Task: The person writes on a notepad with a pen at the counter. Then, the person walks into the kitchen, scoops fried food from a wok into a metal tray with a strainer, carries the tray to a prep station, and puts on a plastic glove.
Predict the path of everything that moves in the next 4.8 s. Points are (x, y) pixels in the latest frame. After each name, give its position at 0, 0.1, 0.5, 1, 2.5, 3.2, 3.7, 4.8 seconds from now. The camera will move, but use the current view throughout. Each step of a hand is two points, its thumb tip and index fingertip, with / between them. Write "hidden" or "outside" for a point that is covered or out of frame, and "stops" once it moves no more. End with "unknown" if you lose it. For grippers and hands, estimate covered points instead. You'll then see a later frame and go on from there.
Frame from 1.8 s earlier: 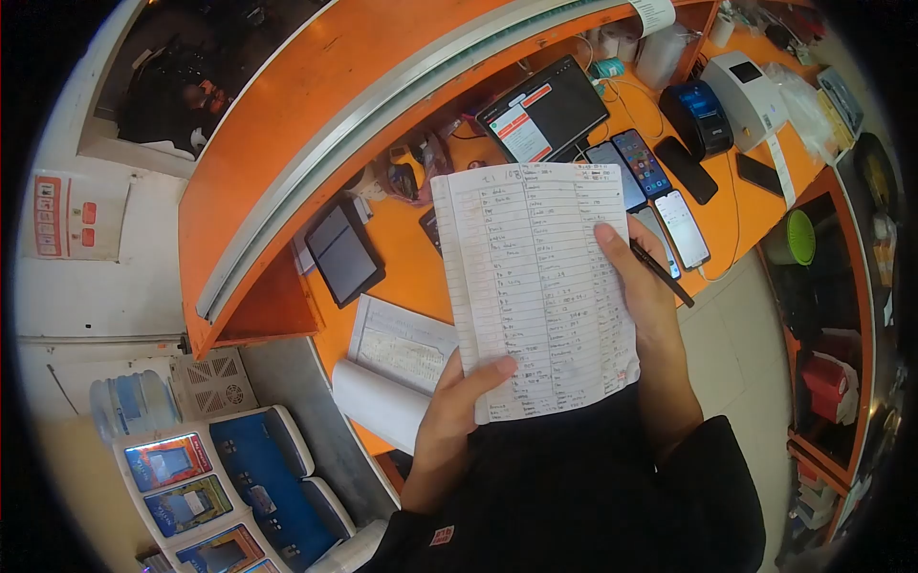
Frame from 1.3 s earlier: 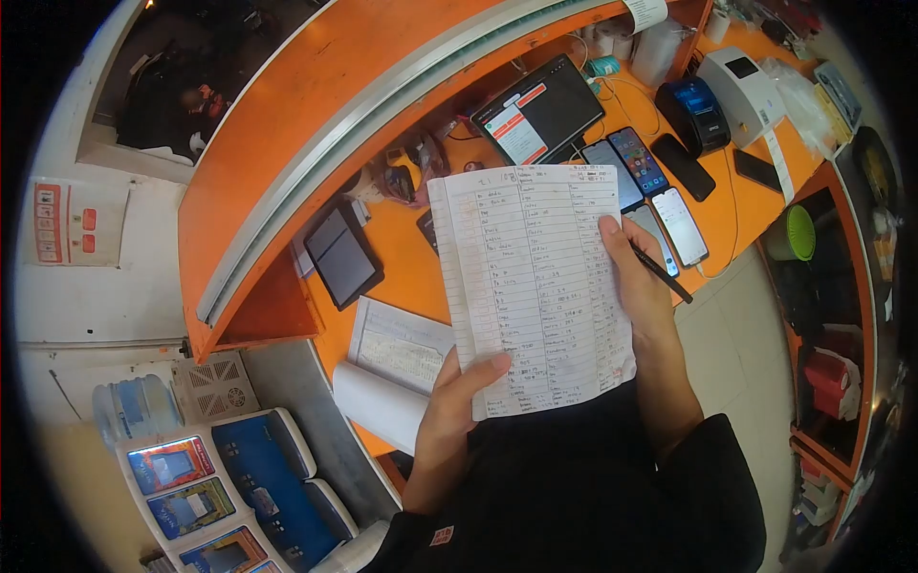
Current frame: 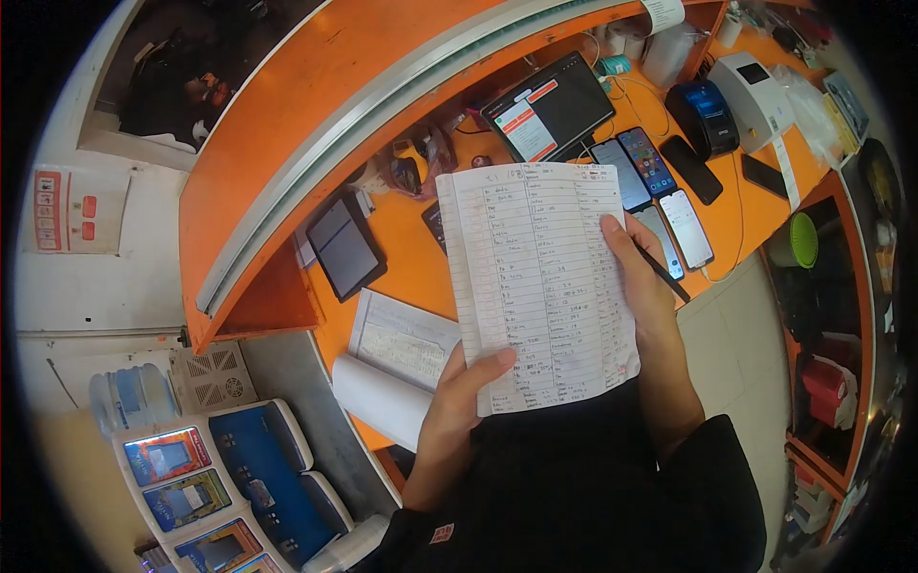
handwritten lined notepad: (538, 288) (539, 288) (542, 289) (541, 291) (493, 268) (320, 152) (222, 144) (248, 148)
black pen: (660, 271) (661, 272) (663, 275) (662, 277) (629, 322) (493, 140) (293, 57) (258, 88)

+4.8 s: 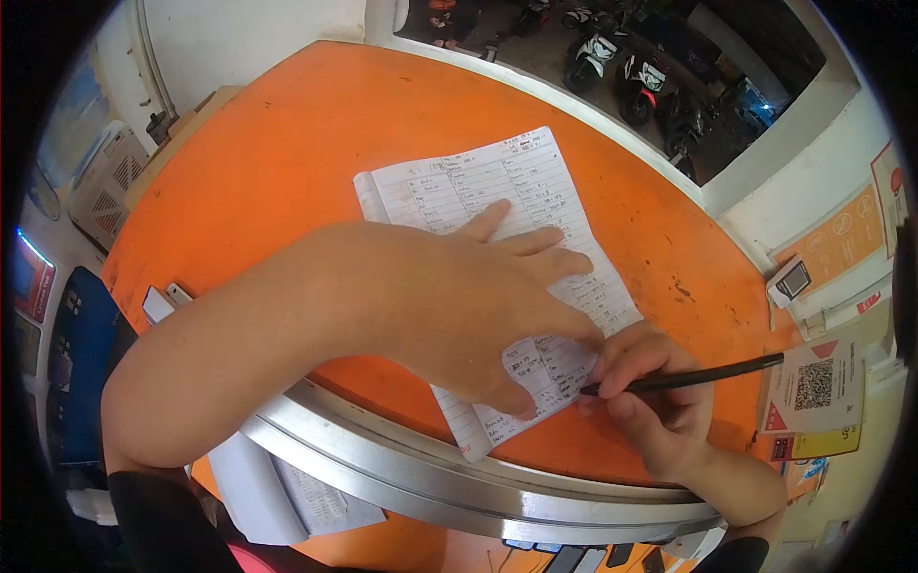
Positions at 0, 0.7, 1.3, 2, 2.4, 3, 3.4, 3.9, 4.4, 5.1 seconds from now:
black pen: (686, 377) (675, 403) (664, 408) (668, 397) (660, 410) (655, 426) (679, 393) (664, 416) stops
right hand: (607, 407)/(611, 388) (581, 417)/(603, 407) (576, 416)/(598, 407) (582, 414)/(598, 399) (573, 419)/(590, 407) (584, 416)/(585, 408) (576, 429)/(590, 415) (570, 428)/(589, 417) stops

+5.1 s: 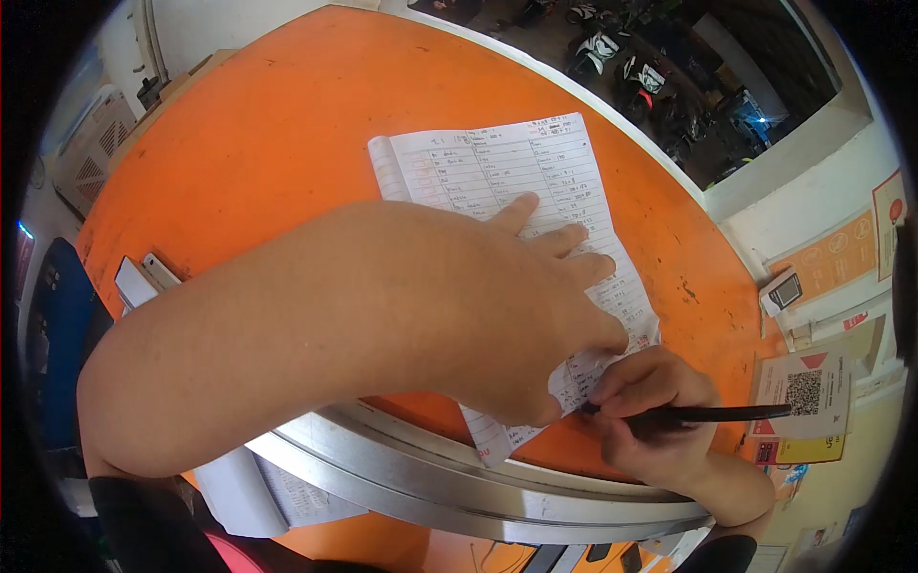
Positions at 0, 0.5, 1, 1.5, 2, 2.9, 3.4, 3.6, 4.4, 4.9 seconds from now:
handwritten lined notepad: (519, 278) (520, 278) (521, 278) (530, 274) (528, 281) hidden outside outside outside outside
black pen: (688, 414) (686, 416) (739, 397) (678, 339) (668, 334) hidden outside outside outside outside
right hand: (592, 423)/(614, 414) (591, 423)/(611, 413) (703, 384)/(678, 374) (632, 315)/(651, 283) (641, 305)/(656, 283) unknown

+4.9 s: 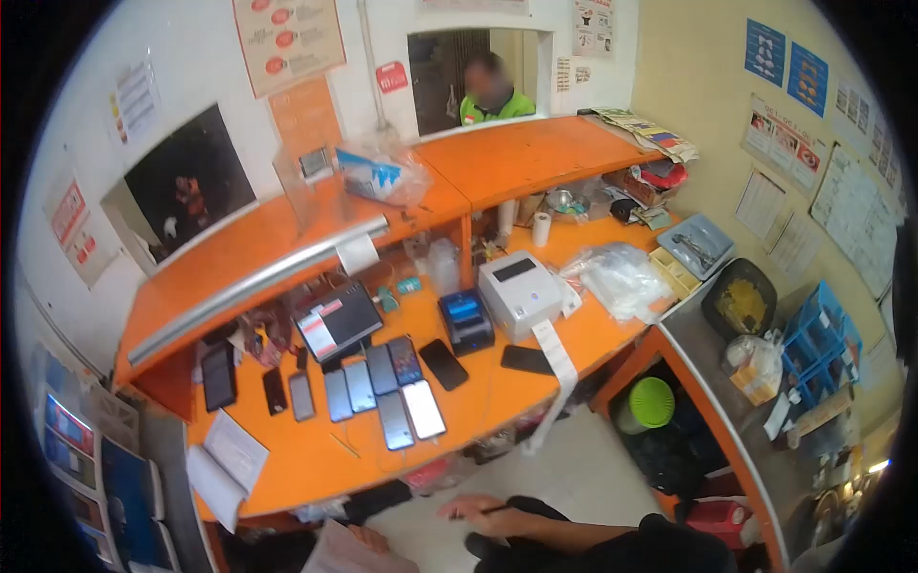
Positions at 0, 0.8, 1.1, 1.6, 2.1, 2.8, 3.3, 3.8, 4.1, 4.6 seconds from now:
handwritten lined notepad: (353, 553) (511, 468) (537, 402) (534, 400) (522, 410) (529, 406) (527, 405) (528, 407) (524, 407) (525, 398)
black pen: (480, 511) (600, 324) (587, 315) (586, 315) (585, 316) (590, 278) (568, 251) (598, 222) (620, 164) (591, 91)
bagged orange food box with receipt: (565, 288) (565, 288) (565, 288) (565, 288) (565, 288) (559, 277) (559, 274) (578, 248) (598, 204) (565, 154)
left hand: (337, 538)/(348, 531) (477, 442)/(489, 440) (494, 391)/(504, 393) (491, 385)/(501, 389) (497, 390)/(506, 399) (498, 384)/(507, 394) stops
right hand: (457, 508)/(442, 511) (602, 324)/(603, 324) (589, 311)/(592, 309) (587, 311)/(589, 309) (585, 310)/(588, 311) (582, 276)/(584, 280) (559, 257)/(565, 265) (587, 226)/(590, 227) (607, 167)/(612, 179) (575, 100)/(576, 104)

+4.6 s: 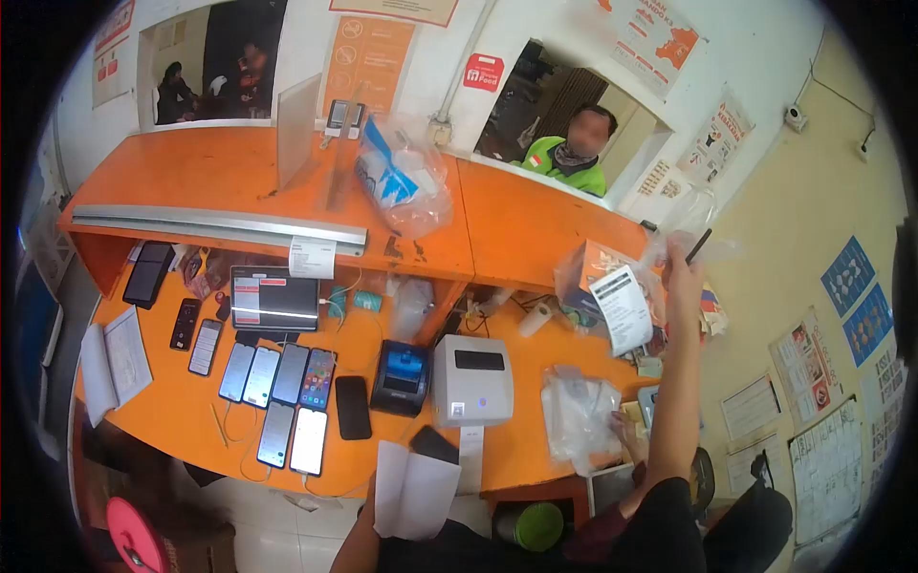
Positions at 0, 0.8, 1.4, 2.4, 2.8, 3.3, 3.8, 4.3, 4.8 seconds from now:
handwritten lined notepad: (415, 490) (413, 481) (423, 480) (213, 541) (130, 491) (73, 422) (46, 381) (46, 368) (51, 370)
black pen: (697, 246) (608, 186) hidden hidden (156, 473) (81, 400) (49, 367) (50, 362) (58, 357)
bagged orange food box with receipt: (617, 291) (551, 208) (549, 206) (365, 251) hidden hidden hidden hidden hidden
left hand: (402, 461)/(400, 475) (388, 437)/(386, 456) (387, 451)/(387, 468) (166, 517)/(182, 512) (108, 487)/(120, 481) (59, 424)/(73, 424) unknown
right hand: (673, 243)/(670, 248) (604, 175)/(594, 179) (586, 216)/(590, 203) (233, 529)/(232, 507) (142, 475)/(144, 465) (76, 401)/(81, 396) (47, 364)/(52, 362) (49, 356)/(56, 350) (56, 355)/(66, 348)

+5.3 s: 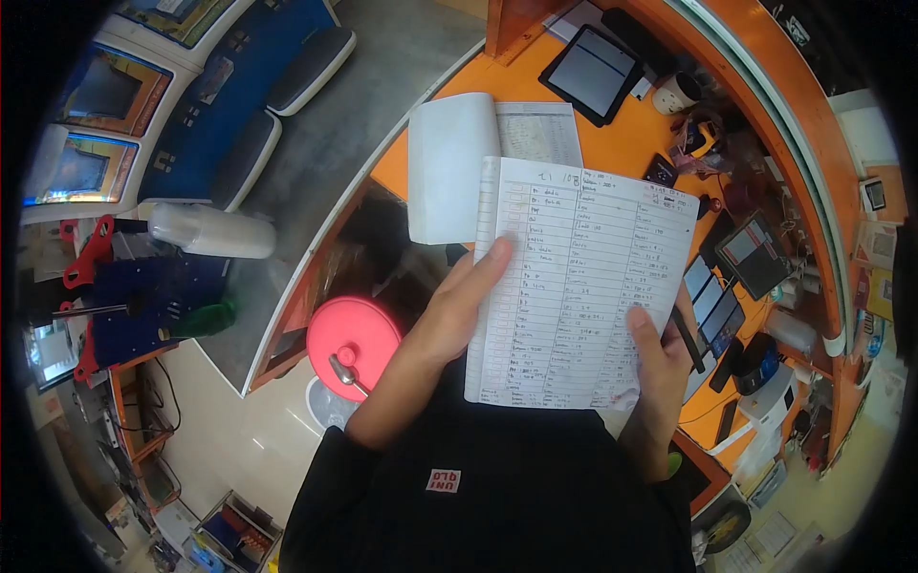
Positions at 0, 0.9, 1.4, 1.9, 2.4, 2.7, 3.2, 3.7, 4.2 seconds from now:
handwritten lined notepad: (578, 286) (577, 292) (556, 288) (548, 286) (551, 287) (545, 289) (548, 299) (542, 306) (540, 310)
black pen: (687, 340) (682, 339) (670, 336) (666, 330) (666, 332) (665, 333) (670, 340) stops
left hand: (498, 236)/(538, 237) (511, 244)/(546, 241) (481, 239)/(523, 236) (470, 238)/(519, 237) unknown
right hand: (639, 310)/(648, 266) (628, 323)/(644, 276) (613, 318)/(631, 270) (606, 315)/(621, 267) (606, 315)/(625, 266) (605, 318)/(627, 266) (609, 330)/(631, 274) (608, 335)/(629, 280) (608, 339)/(624, 284)

